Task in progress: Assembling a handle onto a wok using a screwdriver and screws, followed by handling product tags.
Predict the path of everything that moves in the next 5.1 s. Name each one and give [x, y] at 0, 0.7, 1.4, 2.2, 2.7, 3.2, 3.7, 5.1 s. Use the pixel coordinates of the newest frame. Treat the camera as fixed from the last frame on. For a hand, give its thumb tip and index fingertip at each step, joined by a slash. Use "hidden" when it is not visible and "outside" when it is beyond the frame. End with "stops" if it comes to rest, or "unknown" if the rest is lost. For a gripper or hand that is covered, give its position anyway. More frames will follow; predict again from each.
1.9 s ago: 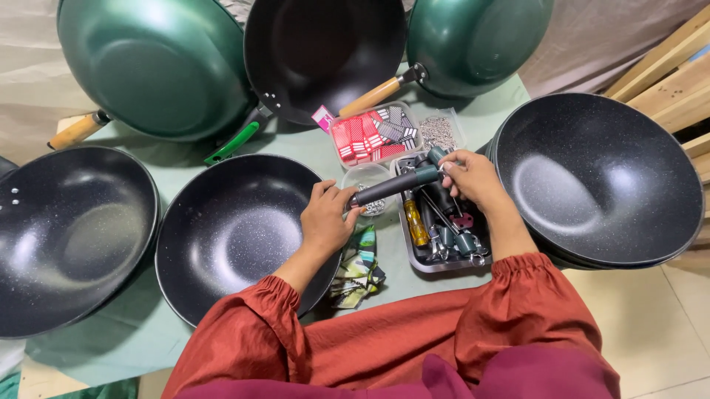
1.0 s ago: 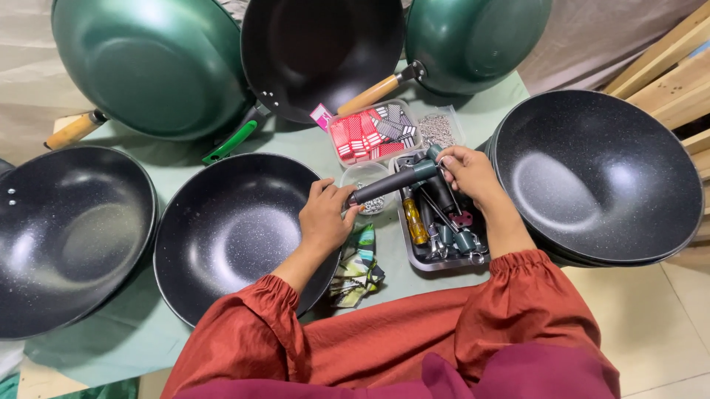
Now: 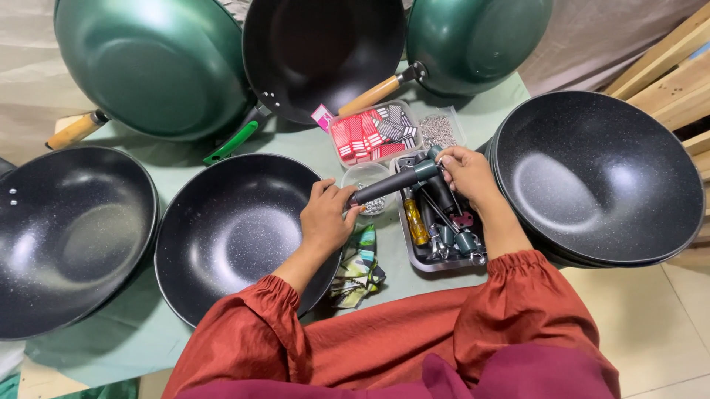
right hand: [445, 158]/[436, 157] [445, 160]/[436, 160] [432, 180]/[428, 152] [430, 164]/[424, 155] [439, 160]/[431, 168] [435, 159]/[434, 155] [440, 162]/[433, 162] [434, 158]/[431, 161]

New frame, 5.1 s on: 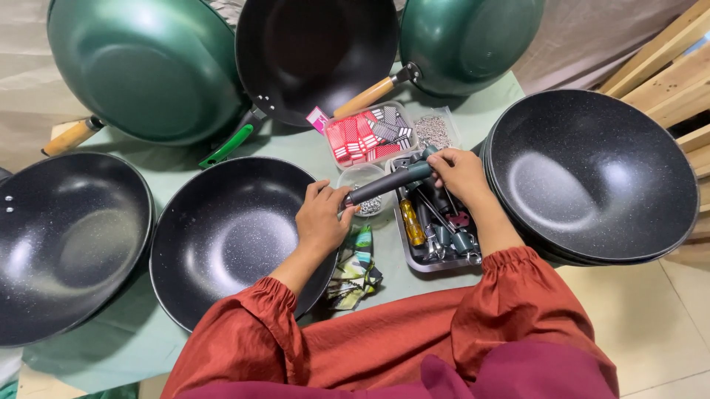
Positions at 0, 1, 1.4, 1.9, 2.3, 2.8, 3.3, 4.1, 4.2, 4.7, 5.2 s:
right hand: [430, 158]/[427, 161] [430, 154]/[432, 167] [432, 166]/[430, 156] [431, 159]/[429, 160] [431, 171]/[432, 154] [434, 172]/[430, 153] [434, 159]/[433, 161] stops

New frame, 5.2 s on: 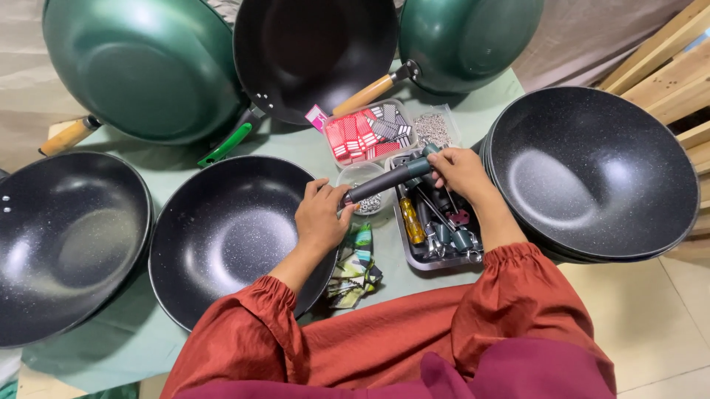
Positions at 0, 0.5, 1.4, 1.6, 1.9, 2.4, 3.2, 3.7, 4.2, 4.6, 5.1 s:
right hand: [431, 157]/[429, 164] [429, 160]/[426, 152] [430, 161]/[430, 154] [432, 168]/[431, 155] [431, 157]/[433, 168] [432, 171]/[430, 158] [428, 165]/[428, 155] [430, 158]/[430, 168] [432, 174]/[429, 159] [433, 165]/[429, 167] [428, 156]/[431, 175]

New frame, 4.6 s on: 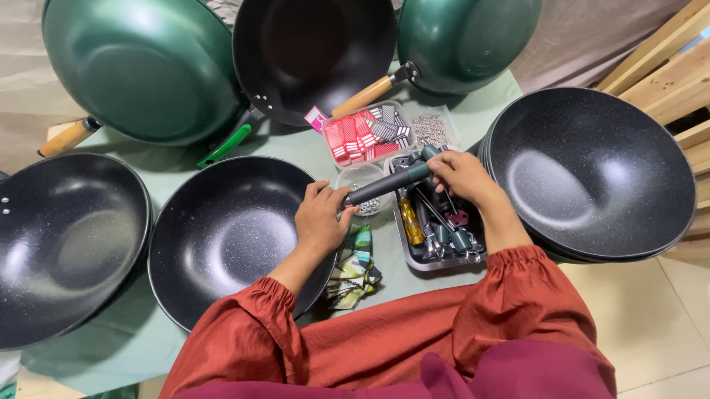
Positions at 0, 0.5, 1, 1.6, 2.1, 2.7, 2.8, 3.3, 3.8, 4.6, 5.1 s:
left hand: [354, 209]/[348, 192] [354, 209]/[348, 193] [353, 212]/[348, 195] [356, 215]/[348, 195] [399, 138]/[398, 130] [419, 134]/[420, 130] [417, 136]/[419, 134] [416, 141]/[421, 136] [423, 111]/[430, 99] [348, 121]/[347, 119] [350, 128]/[350, 127]
right hand: [432, 166]/[428, 167] [427, 157]/[430, 176] [429, 161]/[433, 183] [431, 160]/[437, 166] [436, 109]/[435, 107] [426, 126]/[425, 127] [426, 127]/[426, 128] [427, 128]/[430, 128] [439, 90]/[435, 96] [357, 115]/[355, 114] [355, 125]/[355, 125]

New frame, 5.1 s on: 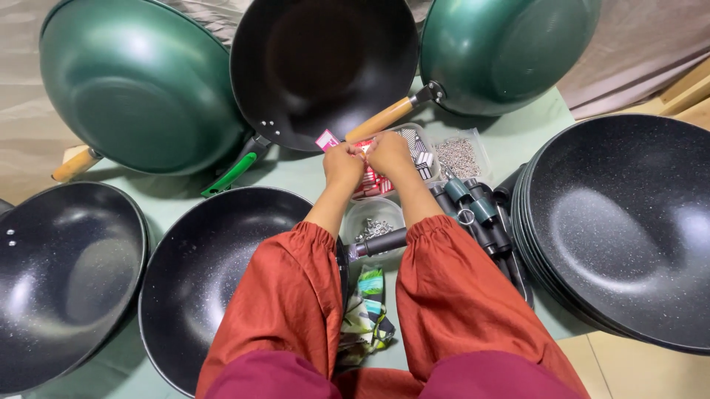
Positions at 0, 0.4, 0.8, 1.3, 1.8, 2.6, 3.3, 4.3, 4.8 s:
red and white striped tag: hidden [363, 160] [360, 166] [307, 251] [290, 332] [295, 325] [302, 316] [308, 335] [304, 339]
left hand: [363, 157]/[363, 156] [363, 151]/[363, 149] [351, 147]/[353, 142] [304, 212]/[307, 204] [288, 292]/[296, 286] [287, 300]/[294, 290] [296, 290]/[295, 273] [314, 294]/[319, 270] [310, 298]/[314, 293]
right hand: [369, 153]/[369, 153] [366, 154]/[365, 151] [360, 147]/[359, 142] [308, 218]/[297, 211] [307, 309]/[289, 286] [311, 277]/[302, 266] [319, 288]/[301, 284] [315, 280]/[300, 275] [310, 295]/[292, 283]

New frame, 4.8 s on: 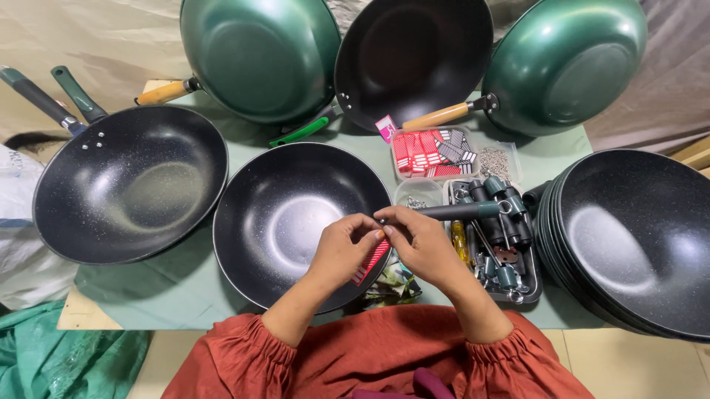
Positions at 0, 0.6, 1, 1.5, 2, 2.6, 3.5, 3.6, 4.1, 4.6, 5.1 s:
red and white striped tag: [372, 262] [359, 246] [366, 255] [370, 258] [370, 256] [391, 223] [401, 225] [399, 220] [386, 237] [378, 223] [381, 226]
small metal ball chain: [382, 221] [381, 212] [389, 215] [384, 226] [385, 223] hidden hidden hidden hidden [392, 211] hidden
left hand: [379, 233]/[382, 231] [359, 216]/[365, 216] [368, 225]/[374, 226] [375, 230]/[379, 229] [375, 227]/[376, 223] [382, 232]/[385, 221] [398, 251]/[396, 222] [394, 235]/[398, 224] [380, 234]/[389, 225] [373, 227]/[372, 207] [378, 225]/[378, 205]
right hand: [388, 225]/[374, 214] [408, 210]/[402, 204] [415, 203]/[412, 195] [391, 226]/[384, 217] [392, 220]/[389, 215] [413, 202]/[410, 198] [415, 198]/[414, 196] [413, 199]/[412, 197] [397, 206]/[395, 202] [397, 207]/[395, 205] [389, 213]/[388, 209]

